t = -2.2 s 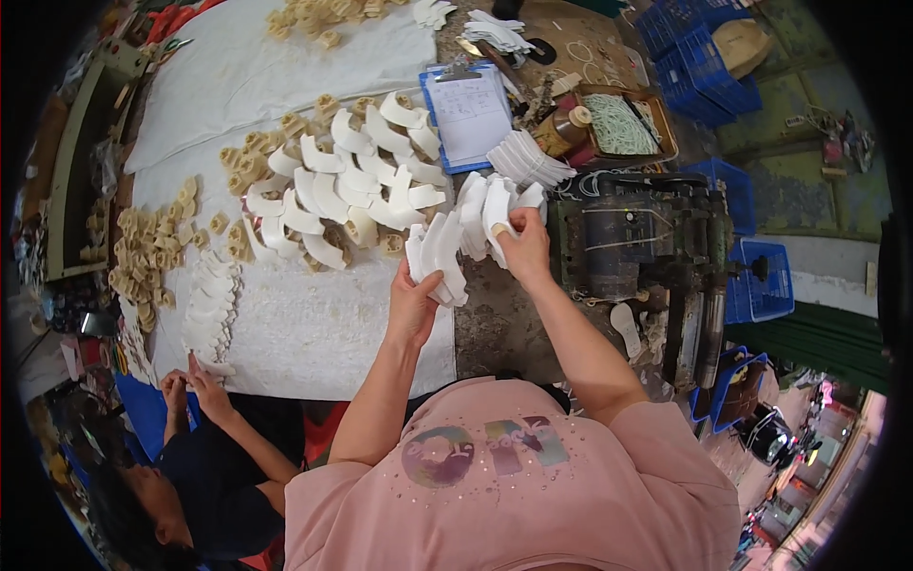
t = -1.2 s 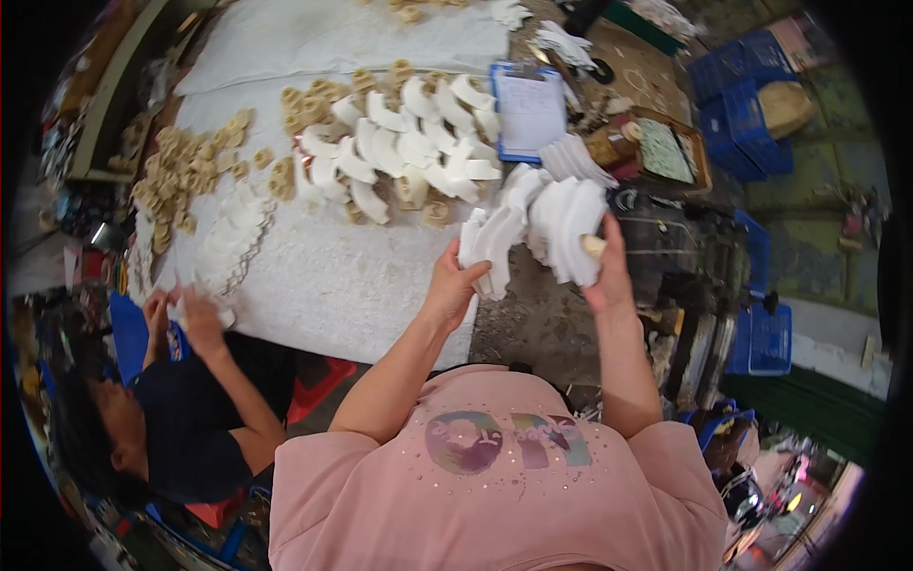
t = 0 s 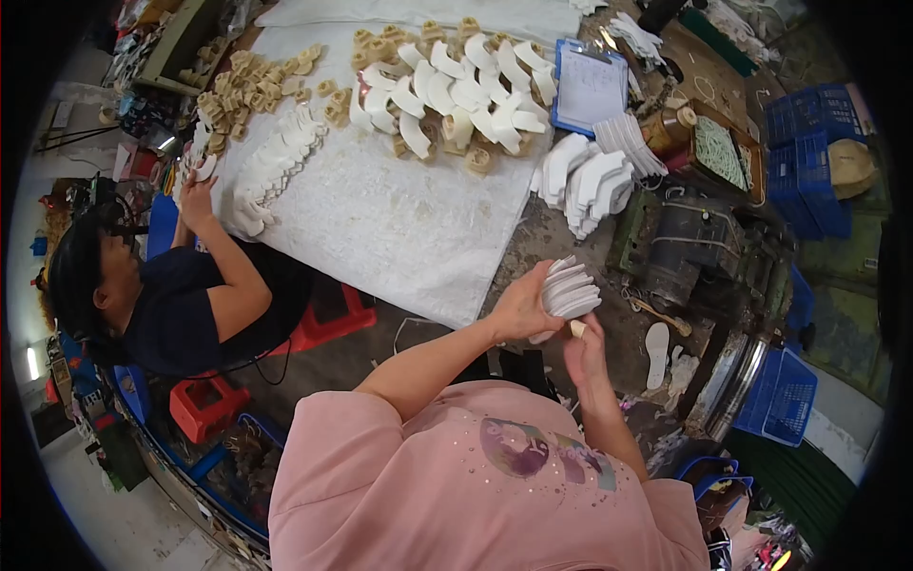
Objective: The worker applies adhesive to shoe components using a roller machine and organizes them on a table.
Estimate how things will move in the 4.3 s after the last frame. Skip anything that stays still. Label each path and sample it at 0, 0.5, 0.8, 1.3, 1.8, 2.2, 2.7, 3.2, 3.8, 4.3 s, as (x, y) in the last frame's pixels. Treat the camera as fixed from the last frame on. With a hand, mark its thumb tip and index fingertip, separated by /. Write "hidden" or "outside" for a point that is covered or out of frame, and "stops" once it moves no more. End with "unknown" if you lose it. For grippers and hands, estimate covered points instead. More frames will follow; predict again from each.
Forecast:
stack of curved white and pink shoe pieces: (568, 291) (554, 311) (546, 316) (542, 315) (572, 283) (543, 273) (516, 241) (480, 244) (530, 246) (638, 295)
curved white shoe piece: hidden hidden hidden hidden hidden hidden (605, 189) (599, 164) (601, 174) (601, 174)
left hand: (562, 321)/(554, 262) (539, 334)/(544, 280) (533, 342)/(534, 284) (532, 337)/(527, 280) (545, 319)/(538, 270) (552, 273)/(549, 246) (514, 233)/(523, 211) (479, 243)/(489, 219) (549, 266)/(546, 218) (649, 334)/(655, 284)
right hand: (580, 318)/(576, 295) (561, 340)/(568, 284) (553, 339)/(564, 286) (552, 327)/(552, 282) (565, 318)/(589, 272) (554, 319)/(571, 270) (634, 214)/(627, 185) (619, 186)/(599, 169) (555, 268)/(560, 259) (654, 327)/(664, 330)

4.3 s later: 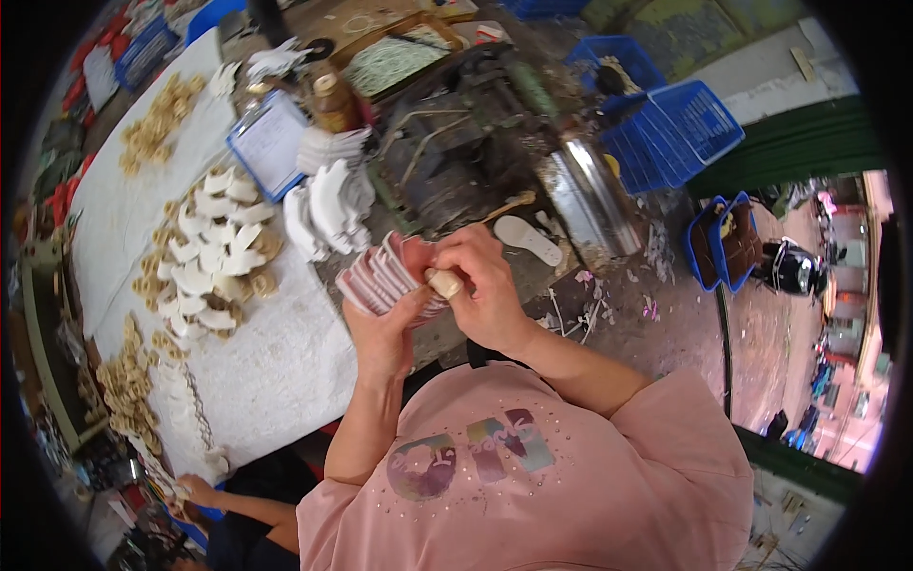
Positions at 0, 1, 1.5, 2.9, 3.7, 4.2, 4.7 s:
stack of curved white and pink shoe pieces: (388, 277) (570, 253) (550, 284) (450, 337) (415, 370) (408, 385) (455, 297)
curved white and pink shoe piece: hidden (601, 199) (572, 223) (482, 302) stops
left hand: (428, 290)/(399, 247) (574, 282)/(566, 219) (562, 305)/(545, 250) (474, 344)/(443, 313) (439, 376)/(400, 346) (430, 389)/(393, 360) (499, 306)/(428, 263)
right hand: (434, 275)/(440, 270) (597, 181)/(590, 172) (601, 181)/(594, 161) (431, 115)/(417, 109) (396, 127)/(383, 126) (399, 126)/(381, 122) (500, 295)/(498, 280)

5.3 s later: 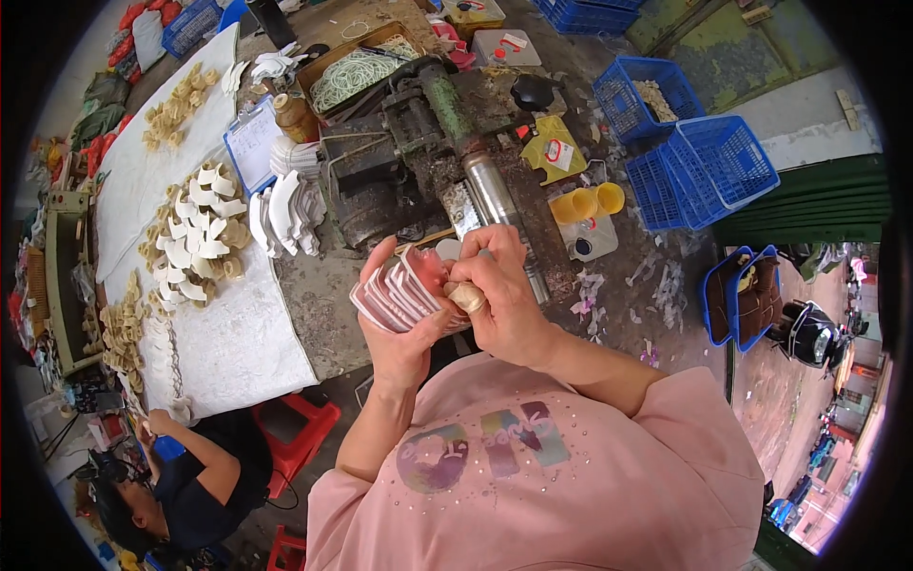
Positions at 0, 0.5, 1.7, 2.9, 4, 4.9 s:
stack of curved white and pink shoe pieces: (405, 291) (456, 299) (384, 349) (407, 301) (369, 379) (426, 308)
curved white and pink shoe piece: (434, 268) (542, 215) (390, 318) stops
curved white and pink shoe piece: hidden hidden hidden (538, 205) (377, 323) (377, 323)
left hand: (448, 312)/(393, 244) (453, 322)/(453, 256) (397, 374)/(381, 333) (430, 313)/(395, 268) (379, 392)/(381, 361) (473, 309)/(415, 267)
right hand: (460, 293)/(454, 279) (574, 209)/(565, 207) (561, 224)/(554, 205) (572, 212)/(572, 206) (568, 196)/(561, 178) (474, 288)/(478, 281)

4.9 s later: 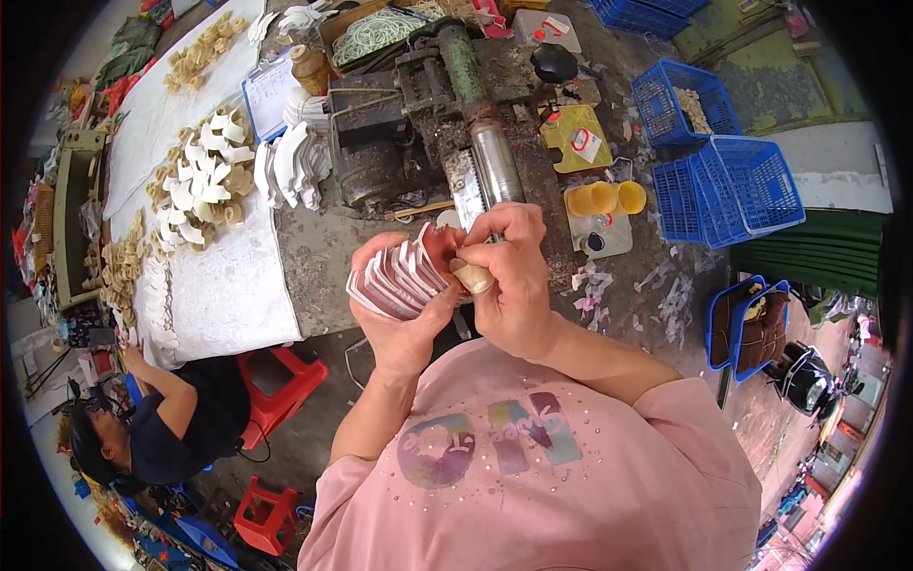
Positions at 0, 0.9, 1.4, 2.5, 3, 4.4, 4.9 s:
stack of curved white and pink shoe pieces: (404, 277) (453, 270) (338, 340) (397, 277) (372, 259) (304, 311) (376, 255)
curved white and pink shoe piece: (444, 251) (480, 237) (345, 289) hidden hidden (323, 294) (323, 294)
curved white and pink shoe piece: hidden hidden hidden (441, 252) (545, 183) (310, 298) (310, 298)
left hand: (454, 286)/(400, 232) (451, 298)/(453, 244) (350, 353)/(350, 316) (447, 286)/(389, 228) (409, 270)/(372, 224) (327, 331)/(308, 292) (417, 266)/(372, 217)
right hand: (459, 263)/(464, 256) (557, 182)/(554, 162) (560, 178)/(559, 156) (454, 271)/(453, 259) (569, 196)/(570, 190) (517, 223)/(508, 203) (479, 246)/(481, 238)

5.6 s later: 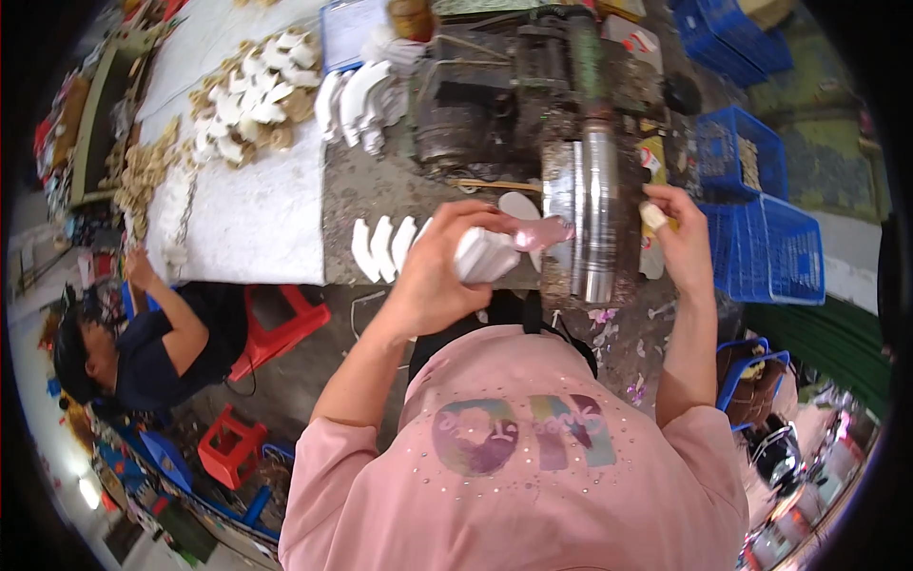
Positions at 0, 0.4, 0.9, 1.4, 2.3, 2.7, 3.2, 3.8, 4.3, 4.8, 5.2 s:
stack of curved white and pink shoe pieces: (485, 256) (326, 284) (333, 262) (467, 232) (431, 249) (314, 292) (347, 247) (458, 240) (533, 267) (365, 238) (301, 293)
curved white and pink shoe piece: (542, 233) (340, 241) (348, 250) stops
curved white and pink shoe piece: hidden hidden hidden (502, 228) (481, 222) (324, 248) (329, 250) stops
curved white and pink shoe piece: hidden hidden hidden hidden hidden hidden hidden (501, 231) (621, 228) (395, 212) (304, 253)
left hand: (472, 282)/(491, 226) (334, 295)/(343, 259) (347, 286)/(338, 247) (514, 262)/(472, 177) (430, 272)/(439, 219) (319, 301)/(329, 274) (378, 273)/(357, 218) (505, 262)/(455, 193) (511, 286)/(546, 224) (368, 262)/(367, 215) (310, 304)/(314, 272)
right hand: (647, 212)/(644, 190) (651, 205)/(647, 180) (632, 215)/(630, 192) (529, 251)/(534, 242) (641, 215)/(644, 192) (653, 209)/(651, 182) (545, 243)/(546, 216) (518, 257)/(524, 244) (631, 228)/(631, 225) (651, 209)/(650, 187) (652, 192)/(654, 168)

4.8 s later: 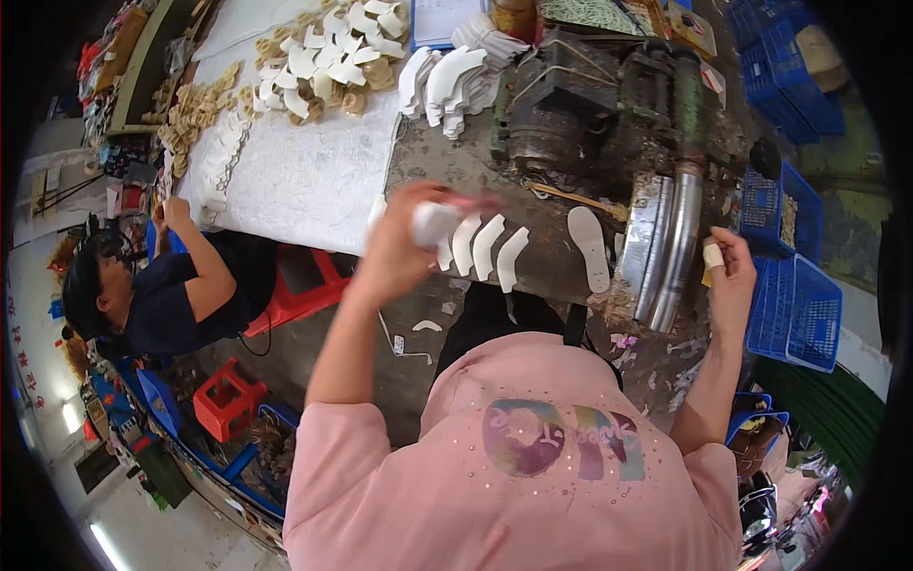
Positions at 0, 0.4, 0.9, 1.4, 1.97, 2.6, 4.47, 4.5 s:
stack of curved white and pink shoe pieces: (435, 223) (342, 265) (356, 238) (541, 237) (574, 252) (374, 215) (547, 218) (561, 223)
curved white and pink shoe piece: (471, 203) (352, 225) (367, 225) (399, 225) stops
curved white and pink shoe piece: hidden hidden hidden (600, 241) (711, 252) (393, 190) (420, 223) (420, 223)
left hand: (432, 248)/(442, 200) (349, 278)/(359, 247) (358, 265)/(361, 229) (586, 278)/(559, 194) (564, 272)/(592, 219) (373, 233)/(377, 193) (577, 243)/(552, 169) (591, 257)/(567, 176)
right hand: (709, 250)/(712, 229) (715, 235)/(720, 213) (709, 242)/(714, 220) (588, 260)/(598, 247) (704, 258)/(709, 253) (714, 244)/(715, 226) (684, 267)/(689, 261) (671, 269)/(678, 263)

